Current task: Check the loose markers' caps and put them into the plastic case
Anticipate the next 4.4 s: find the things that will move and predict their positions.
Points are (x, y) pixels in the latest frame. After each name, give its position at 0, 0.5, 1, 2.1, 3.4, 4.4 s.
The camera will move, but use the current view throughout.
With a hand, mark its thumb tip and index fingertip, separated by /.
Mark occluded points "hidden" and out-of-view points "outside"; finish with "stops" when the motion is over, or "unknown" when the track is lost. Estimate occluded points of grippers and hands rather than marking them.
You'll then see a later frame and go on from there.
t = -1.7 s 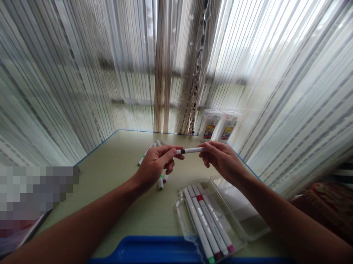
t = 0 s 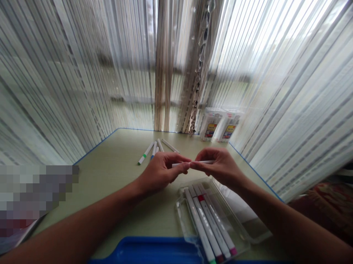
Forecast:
white marker with black band: (193, 164) (186, 154) (182, 151) (186, 153) (190, 148) (185, 155)
left hand: (191, 165)/(193, 164) (179, 150)/(183, 152) (173, 143)/(177, 150) (178, 149)/(182, 151) (176, 149)/(183, 146) (185, 154)/(182, 160)
right hand: (189, 168)/(196, 166) (197, 154)/(193, 154) (199, 151)/(193, 149) (202, 147)/(195, 151) (206, 144)/(199, 146) (200, 150)/(194, 152)

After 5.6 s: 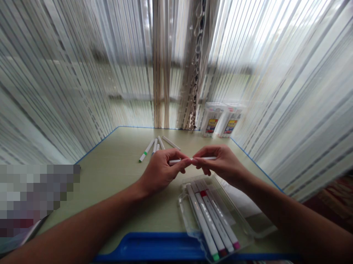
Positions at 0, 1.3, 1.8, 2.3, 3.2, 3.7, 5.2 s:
white marker with black band: (192, 159) (191, 158) (188, 155) (188, 157) (194, 139) (197, 153) (206, 159)
left hand: (193, 161)/(191, 164) (183, 147)/(188, 153) (184, 149)/(185, 152) (189, 154)/(185, 156) (181, 149)/(185, 144) (195, 175)/(202, 154) (189, 162)/(193, 158)
right hand: (193, 162)/(193, 163) (191, 163)/(189, 164) (193, 157)/(188, 157) (192, 162)/(183, 155) (208, 136)/(204, 137) (199, 146)/(195, 148) (210, 170)/(207, 164)

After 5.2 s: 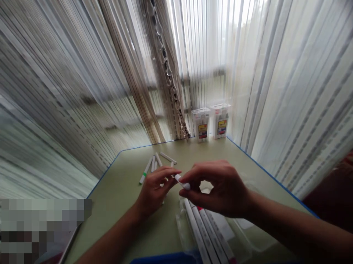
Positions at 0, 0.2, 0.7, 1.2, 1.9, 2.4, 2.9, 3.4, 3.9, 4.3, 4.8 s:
white marker with black band: (182, 182) (182, 183) (184, 172) (192, 181) (219, 216) (219, 219) (203, 213) stops
clear plastic marker case: (225, 227) (225, 227) (225, 227) (225, 227) (225, 227) (225, 227) (222, 222) (219, 220) (212, 216) stops
left hand: (178, 181)/(182, 174) (178, 183)/(183, 175) (175, 177)/(180, 171) (177, 183)/(182, 179) (179, 185)/(183, 175) (179, 186)/(185, 176) (191, 209)/(194, 186) (177, 203)/(188, 185) (169, 200)/(182, 183) (161, 173)/(166, 171) (151, 166)/(156, 168)
right hand: (184, 194)/(181, 188) (185, 194)/(183, 189) (187, 177)/(189, 173) (200, 189)/(200, 191) (221, 222)/(213, 208) (229, 232)/(213, 209) (224, 226)/(211, 198) (210, 226)/(200, 191) (200, 219)/(194, 191) (190, 188)/(191, 177) (167, 161)/(168, 157)

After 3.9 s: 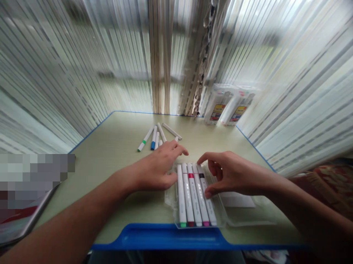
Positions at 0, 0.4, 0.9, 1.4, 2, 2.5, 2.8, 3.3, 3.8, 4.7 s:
white marker with pale grey band: (172, 131) (172, 131) (168, 130) (185, 120) (187, 149) (191, 136) (188, 134) (188, 136) (198, 146) (192, 139)
left hand: (172, 173)/(189, 159) (167, 143)/(172, 142) (155, 133)/(159, 137) (168, 132)/(171, 134) (192, 155)/(187, 157) (177, 139)/(183, 135) (174, 134)/(180, 132) (177, 136)/(177, 135) (192, 155)/(190, 151) (177, 136)/(179, 137)
right hand: (205, 197)/(198, 169) (200, 166)/(199, 155) (170, 134)/(171, 130) (192, 127)/(191, 133) (195, 161)/(193, 137) (213, 130)/(208, 133) (209, 135)/(205, 134) (201, 142)/(198, 138) (194, 154)/(198, 148) (204, 139)/(196, 138)

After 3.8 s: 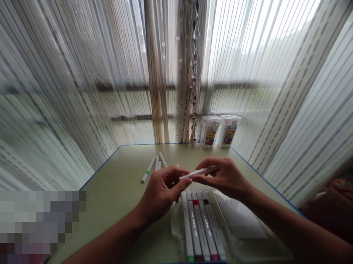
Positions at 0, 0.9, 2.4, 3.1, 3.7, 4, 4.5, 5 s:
white marker with pale grey band: (197, 173) (192, 166) (185, 170) (189, 165) (193, 174) (193, 178) (189, 171) (190, 169)
left hand: (193, 182)/(191, 178) (178, 165)/(180, 166) (183, 169)/(181, 172) (177, 171)/(184, 164) (188, 176)/(188, 170) (192, 181)/(192, 179) (186, 173)/(188, 167) (181, 168)/(185, 166)
right hand: (194, 181)/(198, 175) (200, 167)/(195, 166) (201, 167)/(197, 165) (205, 160)/(201, 164) (201, 172)/(197, 168) (196, 182)/(196, 176) (202, 166)/(197, 165) (205, 161)/(198, 162)

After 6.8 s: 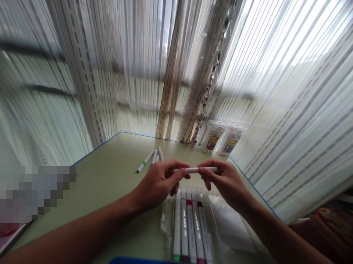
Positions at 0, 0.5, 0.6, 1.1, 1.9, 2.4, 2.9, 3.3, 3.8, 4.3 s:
white marker with pale grey band: (195, 170) (192, 165) (193, 165) (193, 178) (187, 168) (188, 172) (184, 192) (190, 176) (190, 174) (191, 169)
left hand: (188, 171)/(192, 169) (180, 162)/(186, 162) (181, 163)/(186, 162) (192, 179)/(190, 179) (175, 164)/(183, 166) (180, 165)/(183, 170) (188, 174)/(188, 179) (189, 177)/(189, 177) (188, 174)/(190, 173) (185, 166)/(189, 169)
right hand: (199, 172)/(198, 172) (208, 158)/(201, 164) (208, 158)/(201, 164) (193, 181)/(191, 181) (200, 166)/(194, 167) (198, 169)/(194, 171) (194, 174)/(192, 174) (199, 166)/(196, 167) (193, 176)/(191, 176) (203, 166)/(194, 168)

